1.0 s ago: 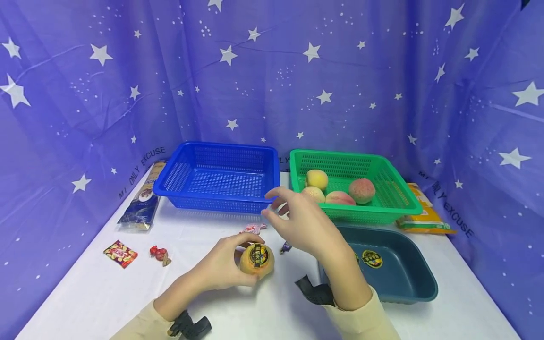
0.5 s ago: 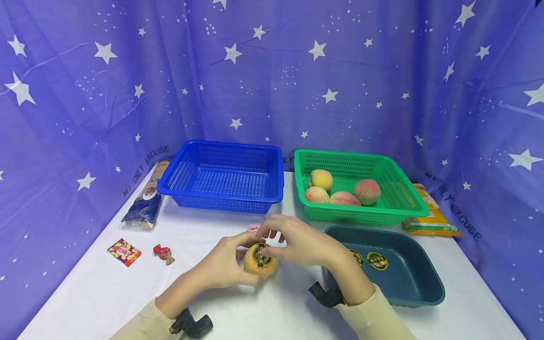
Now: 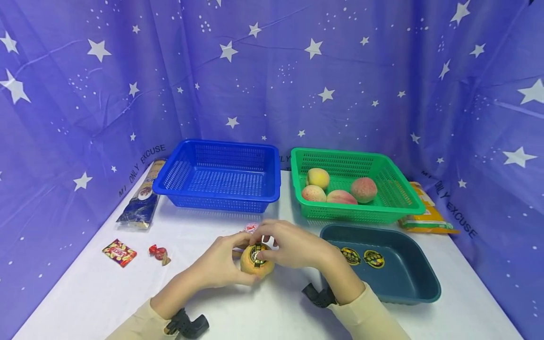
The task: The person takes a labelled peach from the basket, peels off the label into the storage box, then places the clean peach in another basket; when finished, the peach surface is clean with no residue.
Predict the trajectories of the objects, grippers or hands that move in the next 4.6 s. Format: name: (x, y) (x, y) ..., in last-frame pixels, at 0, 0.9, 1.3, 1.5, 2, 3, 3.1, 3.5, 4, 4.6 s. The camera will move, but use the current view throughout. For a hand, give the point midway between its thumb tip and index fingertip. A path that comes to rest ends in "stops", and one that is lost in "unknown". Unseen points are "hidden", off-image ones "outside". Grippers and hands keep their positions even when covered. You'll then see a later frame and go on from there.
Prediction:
yellow-orange peach with a red blush: (257, 261) (257, 260) (258, 260) (258, 260) (258, 260) (258, 261) (258, 261) (260, 260) (277, 237) (303, 187)
round black and yellow label: (259, 255) (266, 261) (294, 259) (315, 253) (347, 259) (366, 285) stops
left hand: (273, 261) (274, 263) (273, 262) (274, 263) (274, 262) (274, 263) (274, 262) (276, 262) (291, 238) (318, 187)
right hand: (267, 252) (280, 252) (310, 251) (332, 246) (361, 251) (385, 269) (384, 262) (400, 206) (421, 193) (421, 195)

